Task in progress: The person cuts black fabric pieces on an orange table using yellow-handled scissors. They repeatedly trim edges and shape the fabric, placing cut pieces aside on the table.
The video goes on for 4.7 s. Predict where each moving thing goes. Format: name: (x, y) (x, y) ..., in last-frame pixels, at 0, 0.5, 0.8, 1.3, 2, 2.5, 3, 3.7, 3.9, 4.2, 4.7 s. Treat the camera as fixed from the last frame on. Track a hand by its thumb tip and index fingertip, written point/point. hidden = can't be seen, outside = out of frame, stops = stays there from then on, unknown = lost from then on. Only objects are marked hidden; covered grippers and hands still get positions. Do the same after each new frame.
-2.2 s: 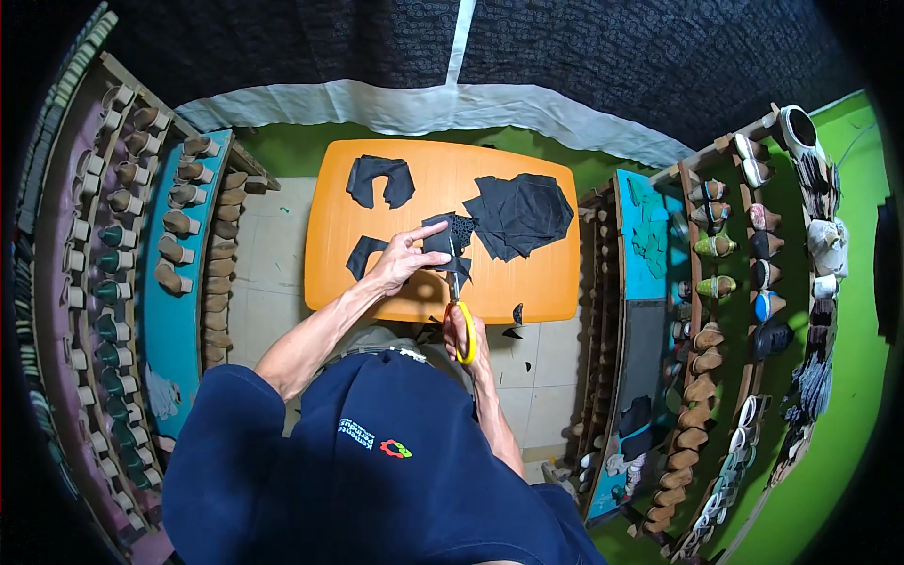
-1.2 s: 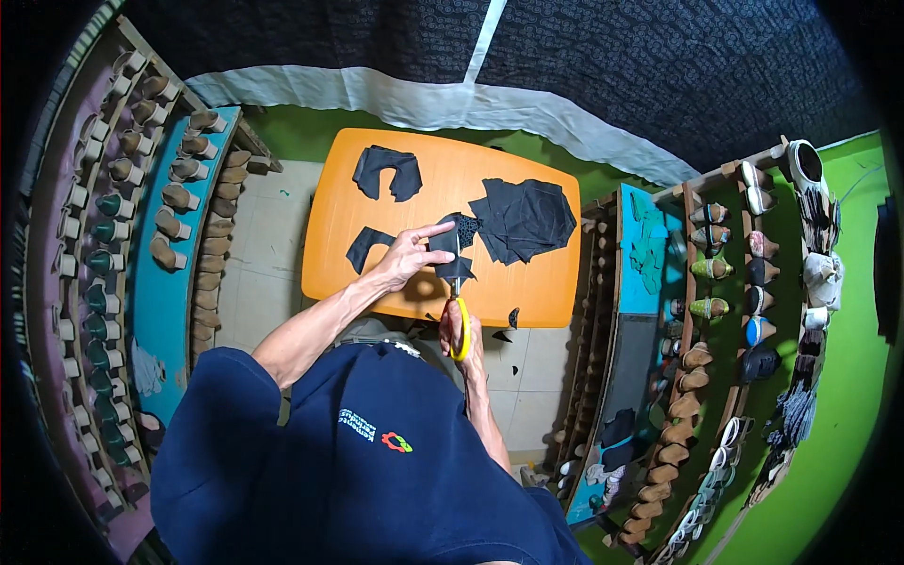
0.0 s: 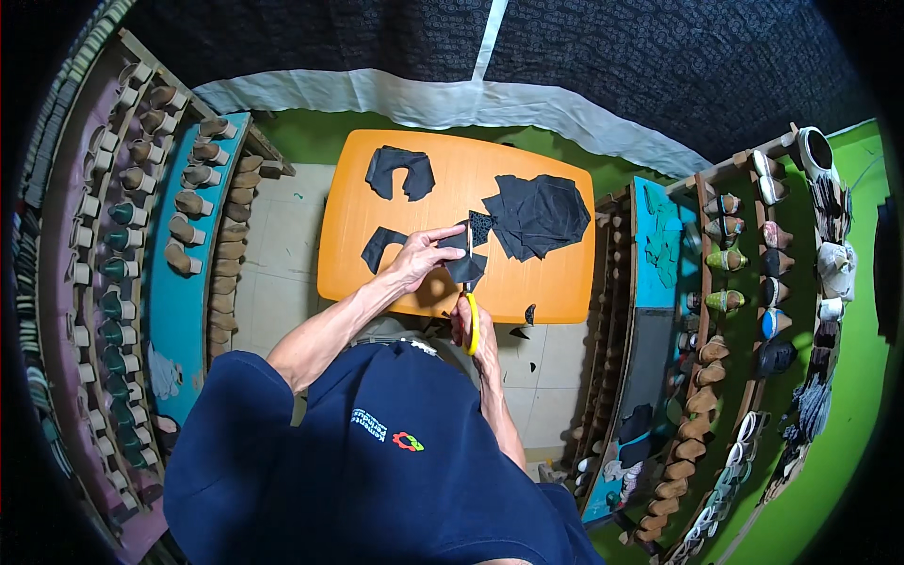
yellow-handled scissors: (469, 291) (469, 295) (470, 297) (473, 298) (474, 300) (464, 319) (513, 274) stops
black fabric piece with notch: (455, 243) (455, 248) (456, 251) (460, 258) (459, 267) (409, 233) (370, 244) (364, 245) (376, 256) (403, 292) (399, 245)
angular black fabric scrap: (475, 267) (475, 267) (475, 267) (475, 267) (475, 267) (475, 267) (475, 267) (468, 269) (455, 276) hidden hidden
left hand: (461, 255)/(465, 230) (463, 259)/(467, 231) (464, 260)/(467, 232) (467, 274)/(472, 241) (465, 282)/(470, 247) (408, 237)/(387, 210) (417, 284)/(419, 283) (373, 261)/(374, 254) (378, 257)/(382, 254) (394, 290)/(398, 286) (384, 238)/(378, 235)
right hand: (458, 298)/(453, 316) (456, 299)/(457, 320) (455, 302)/(456, 322) (456, 303)/(459, 321) (458, 304)/(462, 326) (455, 325)/(469, 346) (513, 296)/(526, 283) (468, 254)/(485, 240) (443, 265)/(460, 246) (433, 322)/(452, 301) (415, 256)/(426, 268)

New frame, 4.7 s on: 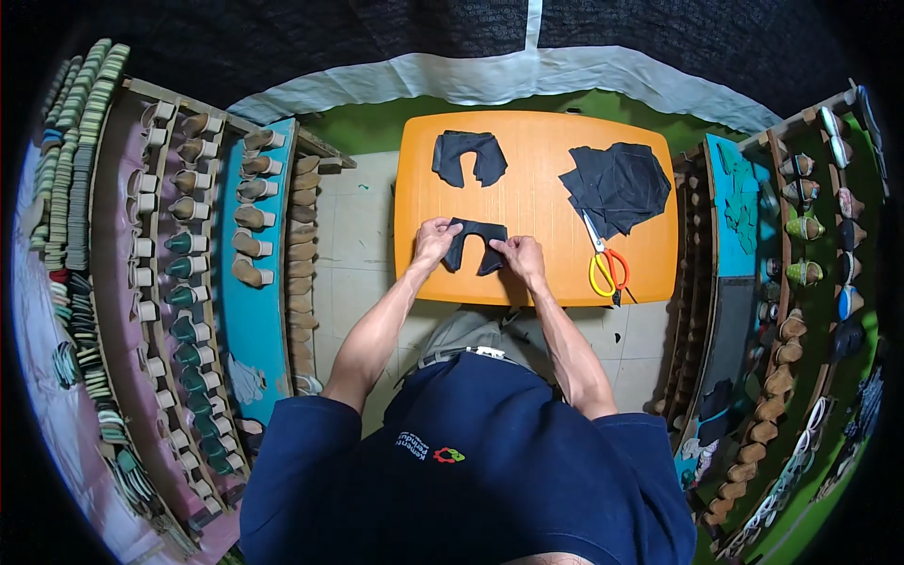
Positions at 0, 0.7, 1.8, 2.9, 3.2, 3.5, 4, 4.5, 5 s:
yellow-handled scissors: (600, 250) (600, 250) (605, 264) (650, 286) (643, 259) (645, 275) (639, 281) (612, 272) (593, 301)
black fabric piece with notch: (477, 233) (479, 235) (466, 155) stops
U-shaped black fabric piece: (477, 234) (479, 233) (478, 155) hidden hidden hidden hidden hidden hidden
black fabric sheet: hidden hidden hidden hidden hidden (613, 182) (596, 180) (556, 181) (554, 228)
left hand: (460, 227)/(454, 224) (468, 243)/(461, 232) (541, 215)/(541, 193) (648, 274)/(659, 283) (645, 253)/(652, 270) (605, 201)/(595, 194) (597, 189)/(598, 179) (570, 215)/(561, 197) (569, 259)/(562, 245)
right hand: (495, 243)/(507, 254) (493, 243)/(502, 223) (582, 243)/(596, 238) (657, 269)/(658, 268) (640, 282)/(643, 273) (630, 293)/(636, 289) (623, 296)/(628, 294) (597, 286)/(599, 297) (593, 303)/(577, 324)

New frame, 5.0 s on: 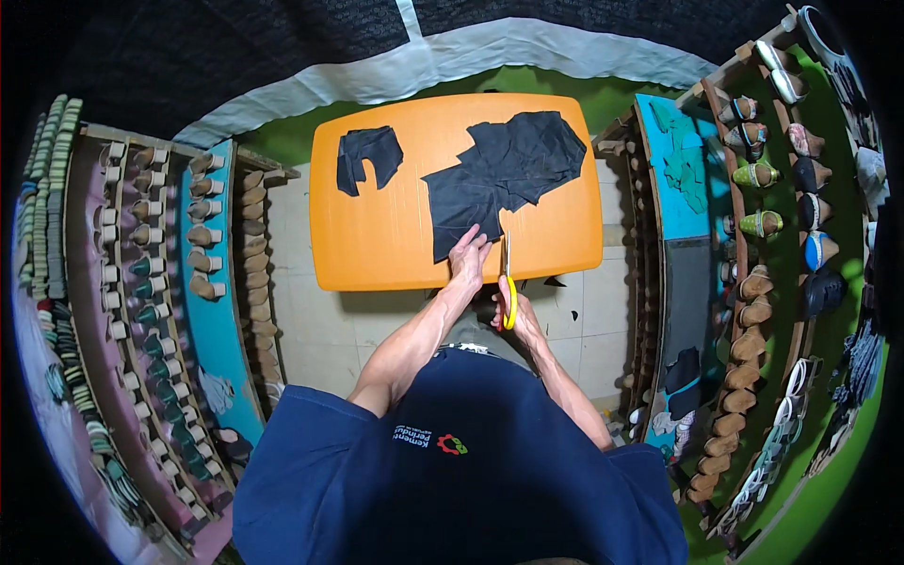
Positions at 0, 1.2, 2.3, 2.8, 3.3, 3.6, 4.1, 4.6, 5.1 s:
black fabric sheet: (463, 209) (457, 225) (458, 224) (459, 230) (459, 230) (462, 233) stops
left hand: (482, 237)/(476, 225) (489, 251)/(480, 238) (489, 253)/(481, 240) (490, 261)/(480, 246) (487, 260)/(479, 245) (491, 264)/(481, 248) (491, 263)/(479, 247) (491, 266)/(481, 249) (489, 271)/(481, 252)
right hand: (503, 278)/(495, 302) (494, 286)/(496, 310) (491, 288)/(501, 312) (492, 282)/(501, 306) (493, 282)/(501, 306) (494, 274)/(499, 298) (492, 273)/(499, 296) (494, 266)/(499, 291) (496, 261)/(501, 287)

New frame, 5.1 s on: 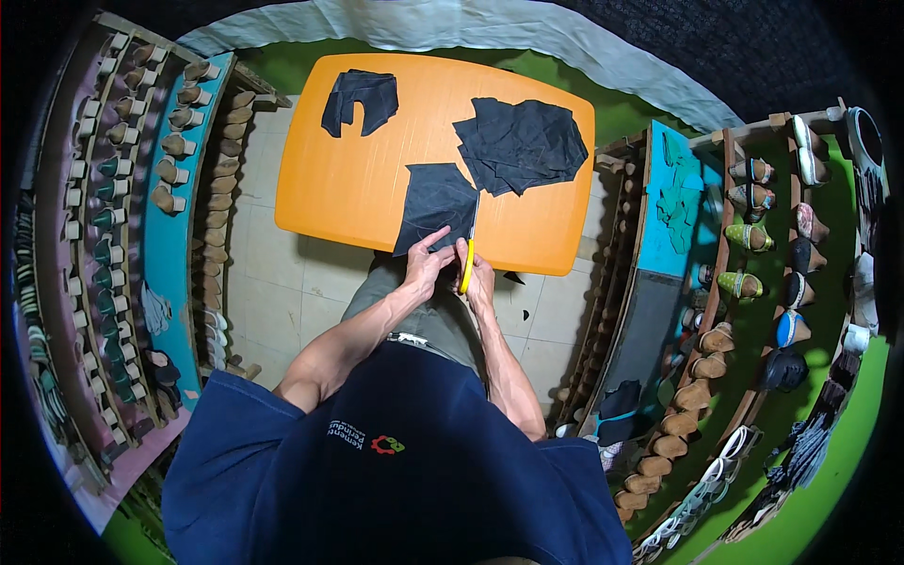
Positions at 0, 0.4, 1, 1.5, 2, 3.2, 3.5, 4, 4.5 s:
yellow-handled scissors: (470, 243) (458, 270) (462, 275) (437, 279) (437, 279) (436, 247) (445, 254) (446, 261) (445, 263)
black fabric sheet: (436, 208) (425, 194) (426, 195) (402, 198) (391, 188) (403, 192) (411, 198) (416, 204) (415, 204)
left hand: (452, 249)/(449, 228) (388, 219)/(385, 201) (446, 213)/(442, 201) (420, 220)/(413, 206) (414, 205)/(402, 190) (424, 206)/(412, 188) (436, 220)/(423, 201) (440, 233)/(428, 213) (441, 233)/(428, 214)
right hand: (462, 241)/(461, 269) (452, 273)/(455, 297) (454, 278)/(453, 299) (434, 280)/(428, 306) (428, 283)/(432, 312) (429, 251)/(423, 277) (437, 256)/(432, 282) (438, 263)/(433, 286) (434, 267)/(440, 293)

